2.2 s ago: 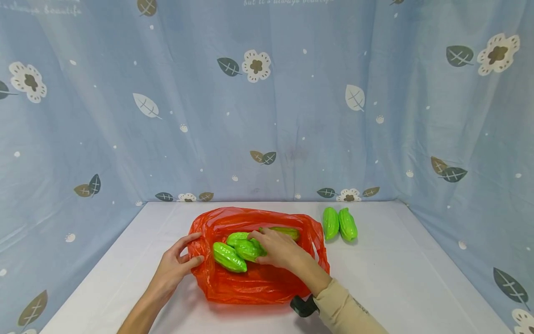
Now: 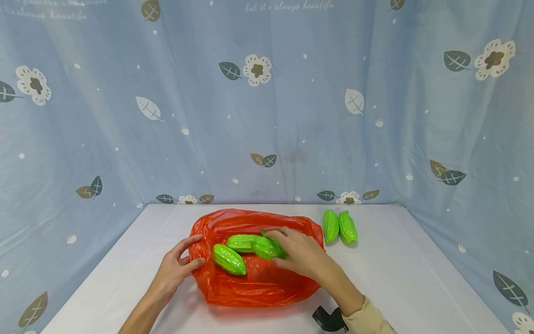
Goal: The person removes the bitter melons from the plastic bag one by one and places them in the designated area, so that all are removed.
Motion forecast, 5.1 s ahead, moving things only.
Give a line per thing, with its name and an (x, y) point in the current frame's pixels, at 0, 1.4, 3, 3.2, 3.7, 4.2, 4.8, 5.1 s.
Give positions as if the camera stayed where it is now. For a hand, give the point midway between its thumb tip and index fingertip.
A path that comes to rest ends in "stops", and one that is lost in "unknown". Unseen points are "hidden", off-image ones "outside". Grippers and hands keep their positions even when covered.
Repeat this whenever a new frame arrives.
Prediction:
green bitter melon: (269, 248) (299, 237) (341, 216) (346, 215) (358, 218) (364, 222) (365, 227) (365, 227)
right hand: (265, 251) (298, 241) (341, 219) (346, 216) (358, 216) (367, 221) (370, 225) (370, 224)

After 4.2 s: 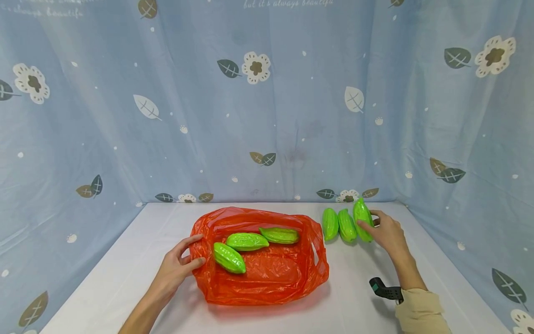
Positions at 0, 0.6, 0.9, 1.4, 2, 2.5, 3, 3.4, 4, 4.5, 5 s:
right hand: (366, 219) (369, 223) (369, 222) (368, 223) (367, 223) (368, 224) (368, 222) (364, 216) (356, 212) (349, 210) (336, 212)

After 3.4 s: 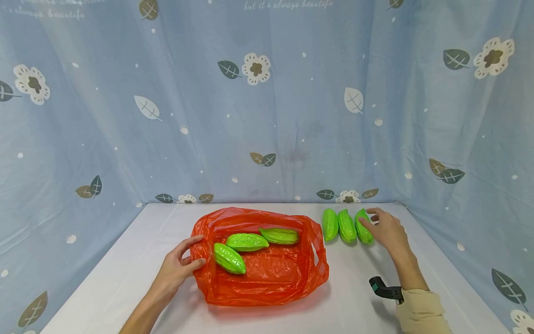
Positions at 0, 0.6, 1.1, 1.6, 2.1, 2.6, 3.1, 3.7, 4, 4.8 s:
right hand: (364, 217) (356, 212) (349, 210) (336, 213) (320, 222) (304, 231) (290, 237) (267, 241) stops

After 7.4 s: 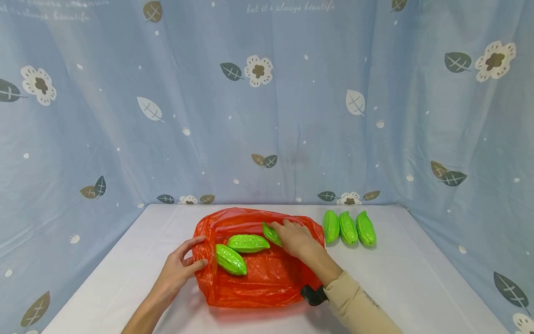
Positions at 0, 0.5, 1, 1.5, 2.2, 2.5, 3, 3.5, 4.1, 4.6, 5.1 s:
green bitter melon: (274, 236) (273, 236) (274, 237) (280, 239) (291, 236) (300, 233) (314, 230) (326, 231) (340, 234) (345, 244) (346, 251)
right hand: (272, 237) (271, 239) (273, 241) (278, 242) (288, 239) (298, 236) (312, 231) (323, 230) (335, 233) (340, 241) (341, 247)

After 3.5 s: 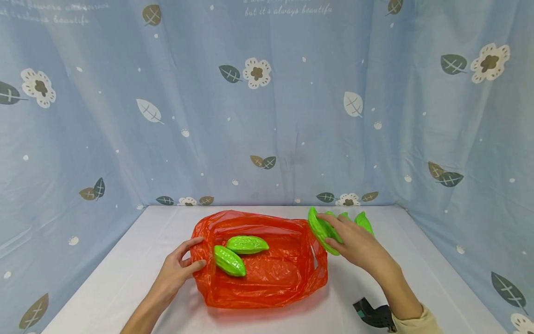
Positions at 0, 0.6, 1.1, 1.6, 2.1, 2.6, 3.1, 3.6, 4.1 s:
green bitter melon: (324, 232) (338, 234) (343, 244) (344, 251) (344, 257) (344, 261) (342, 264) (341, 264) (338, 262)
right hand: (322, 231) (334, 234) (339, 241) (339, 248) (339, 253) (339, 257) stops

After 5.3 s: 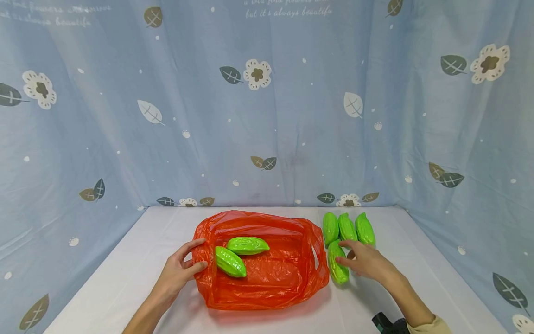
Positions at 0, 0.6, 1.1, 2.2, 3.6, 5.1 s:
right hand: (337, 256) (335, 251) (330, 246) (311, 233) (282, 264) (251, 248)

